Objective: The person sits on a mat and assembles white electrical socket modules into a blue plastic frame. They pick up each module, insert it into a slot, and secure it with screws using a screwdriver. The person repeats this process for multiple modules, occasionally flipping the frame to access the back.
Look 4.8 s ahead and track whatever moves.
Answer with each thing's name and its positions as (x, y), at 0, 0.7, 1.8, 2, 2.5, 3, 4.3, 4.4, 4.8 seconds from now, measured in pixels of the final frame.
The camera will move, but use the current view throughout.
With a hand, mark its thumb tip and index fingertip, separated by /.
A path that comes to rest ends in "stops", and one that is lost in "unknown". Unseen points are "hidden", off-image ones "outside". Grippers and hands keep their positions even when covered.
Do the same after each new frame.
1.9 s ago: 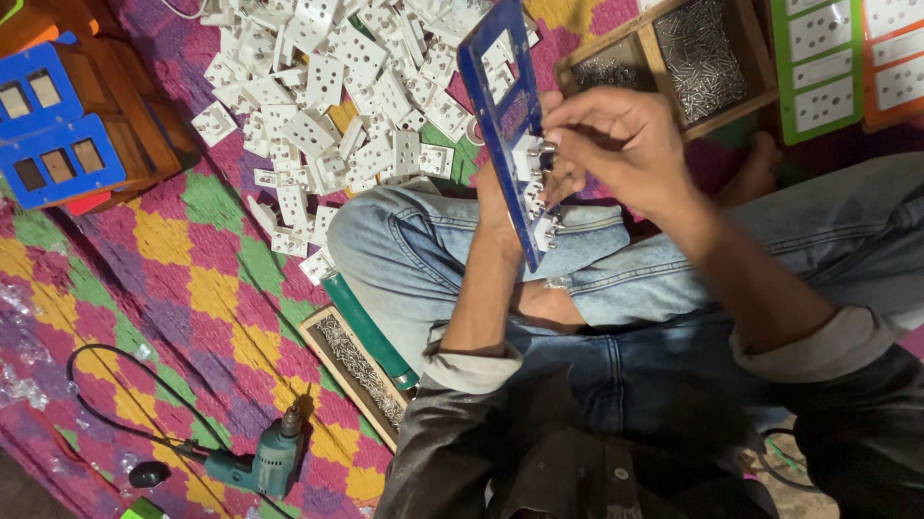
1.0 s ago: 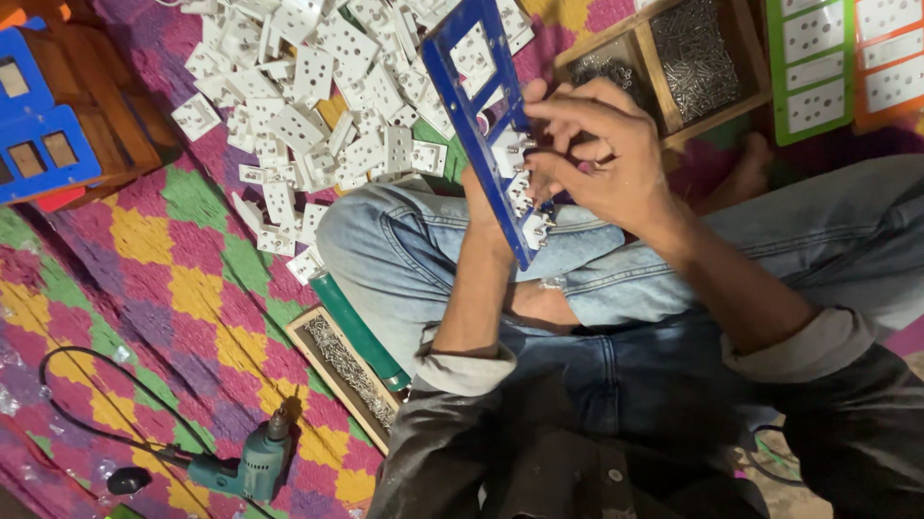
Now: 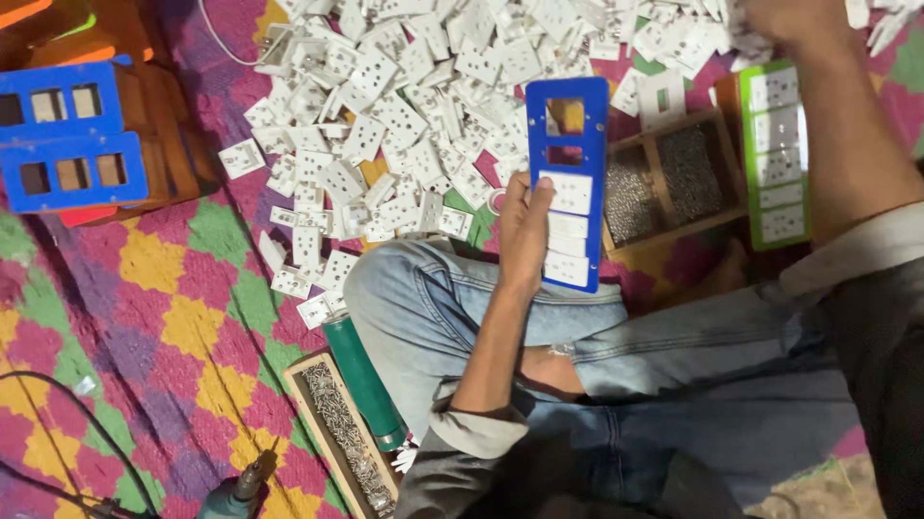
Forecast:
blue plastic switchboard frame: (567, 185) (606, 207) (608, 229) (609, 229) (614, 229) (626, 233) (613, 236) stops
narrow white switch module: hidden (691, 138) (613, 201) (613, 200) (620, 200) (631, 205) (622, 211) (618, 209) (609, 205)
left hand: (546, 182)/(552, 183) (588, 198)/(590, 175) (594, 209)/(604, 189) (586, 208)/(601, 187) (591, 206)/(605, 188) (611, 211)/(616, 188) (597, 214)/(602, 190) (594, 213)/(599, 189) (590, 210)/(592, 187)

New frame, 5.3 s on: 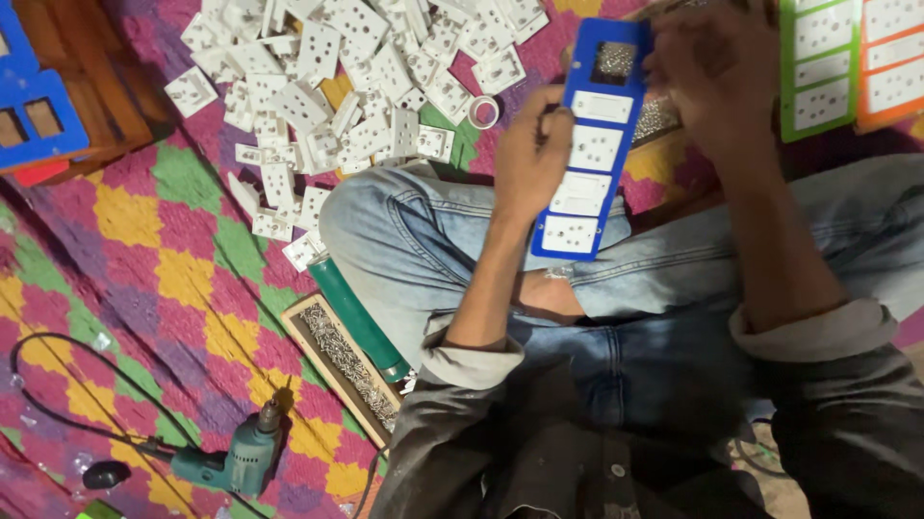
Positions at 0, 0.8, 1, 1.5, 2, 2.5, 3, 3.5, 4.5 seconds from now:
blue plastic switchboard frame: (593, 141) (546, 160) (523, 158) (515, 168) (524, 164) (522, 159) (521, 157) (509, 164) (505, 157)
narrow white switch module: (601, 107) (549, 122) (527, 124) (521, 141) (532, 138) (530, 133) (528, 133) (513, 134) (493, 116)
left hand: (566, 109)/(576, 94) (535, 115)/(566, 96) (522, 113)/(567, 86) (514, 121)/(564, 96) (531, 117)/(571, 93) (537, 122)/(568, 89) (522, 112)/(571, 89) (490, 104)/(555, 89) (476, 97)/(529, 89)
right hand: (664, 38)/(663, 37) (610, 121)/(616, 113) (590, 121)/(582, 115) (565, 134)/(554, 132) (568, 132)/(563, 123) (565, 136)/(567, 123) (562, 138)/(569, 123) (553, 141)/(560, 122) (561, 78)/(568, 35)

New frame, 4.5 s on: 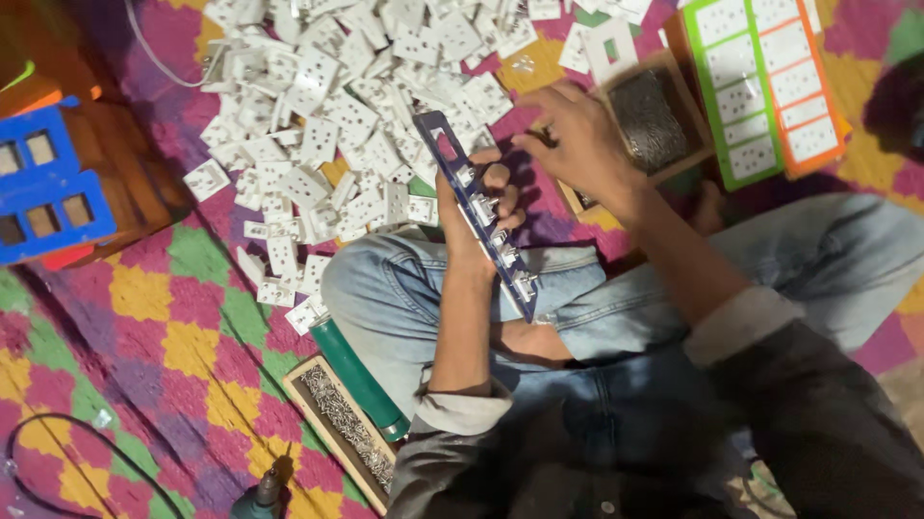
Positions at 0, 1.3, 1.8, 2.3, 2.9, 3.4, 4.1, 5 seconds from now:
blue plastic switchboard frame: (479, 213) (562, 217) (565, 219) (570, 218) (573, 221) (581, 233) (536, 279) (519, 245)
narrow white switch module: (465, 179) (561, 191) (564, 195) (572, 195) (574, 198) (588, 211) (536, 245) (521, 238)
white five-pin socket module: hidden (559, 152) (564, 154) (574, 153) (578, 157) (592, 171) (536, 206) (523, 206)
left hand: (448, 164)/(494, 153) (539, 172)/(544, 146) (538, 176)/(545, 147) (546, 173)/(550, 140) (554, 177)/(556, 143) (562, 187)/(571, 156) (521, 188)/(562, 173) (526, 181)/(573, 160)
right hand: (522, 141)/(522, 106) (632, 125)/(639, 109) (648, 120)/(649, 112) (632, 133)/(631, 129) (569, 171)/(567, 159) (601, 148)/(612, 125) (594, 184)/(594, 178) (561, 190)/(570, 180)

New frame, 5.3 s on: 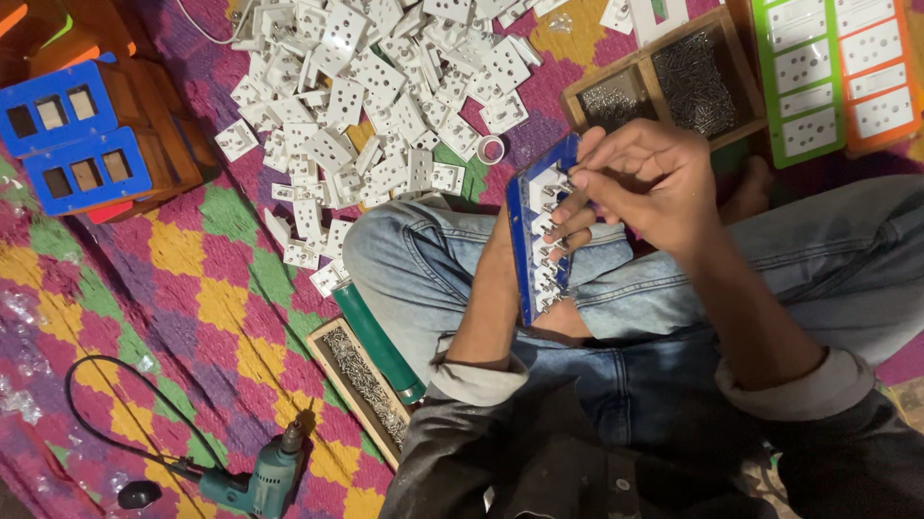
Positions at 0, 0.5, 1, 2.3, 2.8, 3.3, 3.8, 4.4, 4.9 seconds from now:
blue plastic switchboard frame: (540, 231) (535, 230) (530, 233) (543, 219) (546, 189) (558, 191) (559, 194) (557, 196) (540, 210)
narrow white switch module: (543, 223) (537, 225) (532, 231) hidden (543, 161) (558, 166) (559, 169) (557, 171) (537, 183)
white five-pin socket module: (547, 189) (539, 191) (532, 198) (541, 158) (528, 122) (550, 125) (552, 129) (547, 131) (523, 139)
left hand: (553, 162)/(600, 139) (549, 161)/(591, 137) (539, 164)/(582, 139) (515, 148)/(559, 129) (537, 144)/(523, 122) (561, 144)/(539, 117) (560, 151)/(534, 118) (558, 150)/(535, 123) (538, 142)/(530, 122)
right hand: (582, 178)/(589, 167) (563, 193)/(572, 171) (554, 203)/(567, 181) (661, 109)/(662, 107) (678, 103)/(676, 98) (618, 100)/(632, 79) (580, 133)/(586, 134) (575, 143)/(576, 131) (600, 157)/(597, 137)

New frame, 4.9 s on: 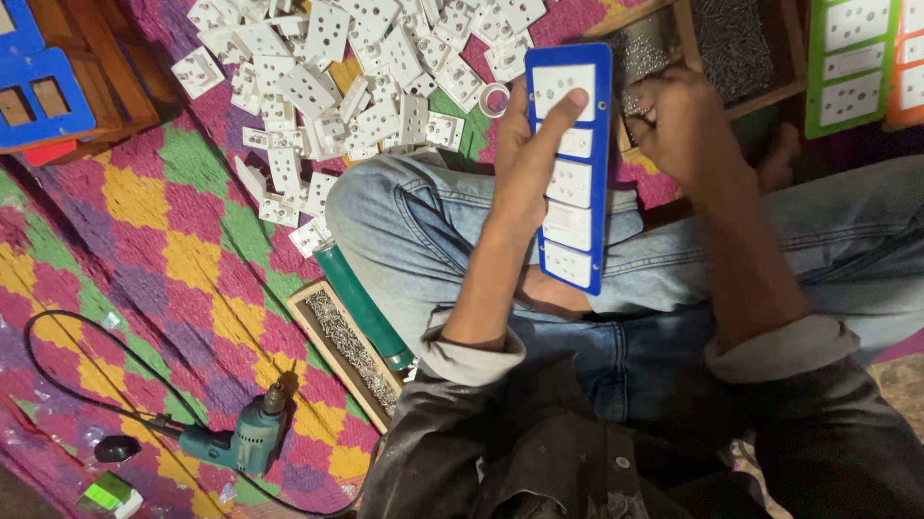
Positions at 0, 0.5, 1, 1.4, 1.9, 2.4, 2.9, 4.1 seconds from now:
blue plastic switchboard frame: (570, 172) (547, 186) (551, 191) (555, 196) (557, 193) (554, 198) (553, 185) (577, 152)
narrow white switch module: (570, 141) (551, 149) (564, 150) (570, 151) (568, 152) (564, 155) (561, 140) (570, 123)
white five-pin socket module: (563, 91) (565, 98) (580, 102) (587, 105) (584, 105) (579, 109) (572, 93) (569, 78)
left hand: (580, 95)/(572, 72) (539, 96)/(562, 112) (562, 97)/(606, 103) (572, 97)/(591, 120) (565, 97)/(585, 115) (565, 99)/(585, 116) (556, 93)/(579, 115) (582, 128)/(552, 82)
right hand: (634, 123)/(635, 101) (630, 89)/(644, 96) (607, 97)/(614, 91) (626, 94)/(611, 95) (629, 85)/(603, 94) (626, 91)/(603, 101) (626, 92)/(602, 84) (715, 56)/(733, 46)

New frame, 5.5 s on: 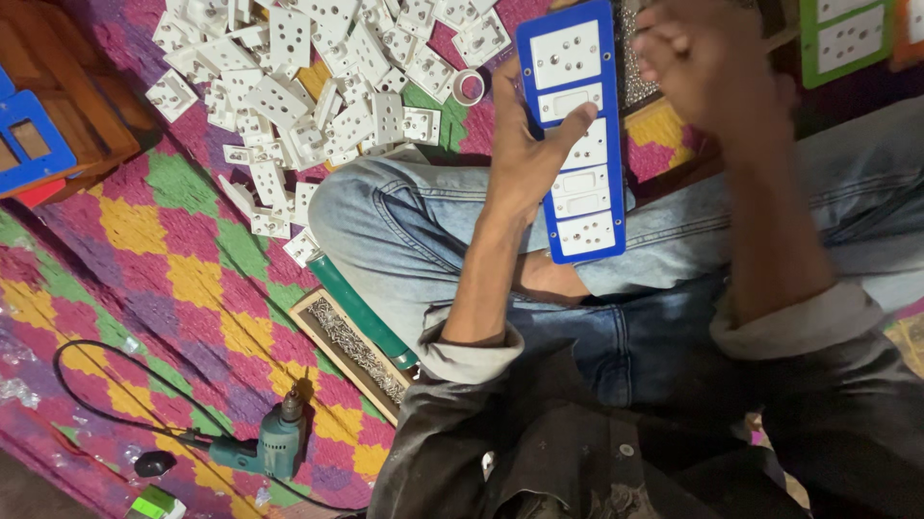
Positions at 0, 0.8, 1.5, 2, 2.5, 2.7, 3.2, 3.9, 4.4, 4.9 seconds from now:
blue plastic switchboard frame: (576, 134) (552, 145) (546, 137) (541, 139) (539, 141) (539, 140) (547, 145) (543, 145) (542, 88) (544, 84)
narrow white switch module: (569, 102) (546, 100) (562, 92) (558, 97) (551, 97) (555, 97) (565, 106) (560, 104) (525, 58) (530, 51)
white five-pin socket module: (566, 55) (543, 49) (577, 37) (572, 43) (565, 44) (565, 42) (580, 53) (572, 52) (504, 40) (509, 31)
left hand: (589, 110)/(545, 57) (540, 98)/(557, 57) (541, 75)/(584, 80) (535, 84)/(576, 83) (531, 82)/(556, 93) (533, 81)/(568, 90) (537, 82)/(573, 92) (534, 84)/(569, 90) (545, 99)/(538, 61) (562, 96)/(527, 48)
right hand: (631, 40)/(632, 31) (610, 83)/(622, 88) (588, 79)/(605, 51) (580, 83)/(584, 71) (561, 91)/(573, 73) (577, 87)/(575, 74) (586, 89)/(579, 85) (603, 85)/(588, 81) (711, 50)/(730, 30) (714, 14)/(735, 12)

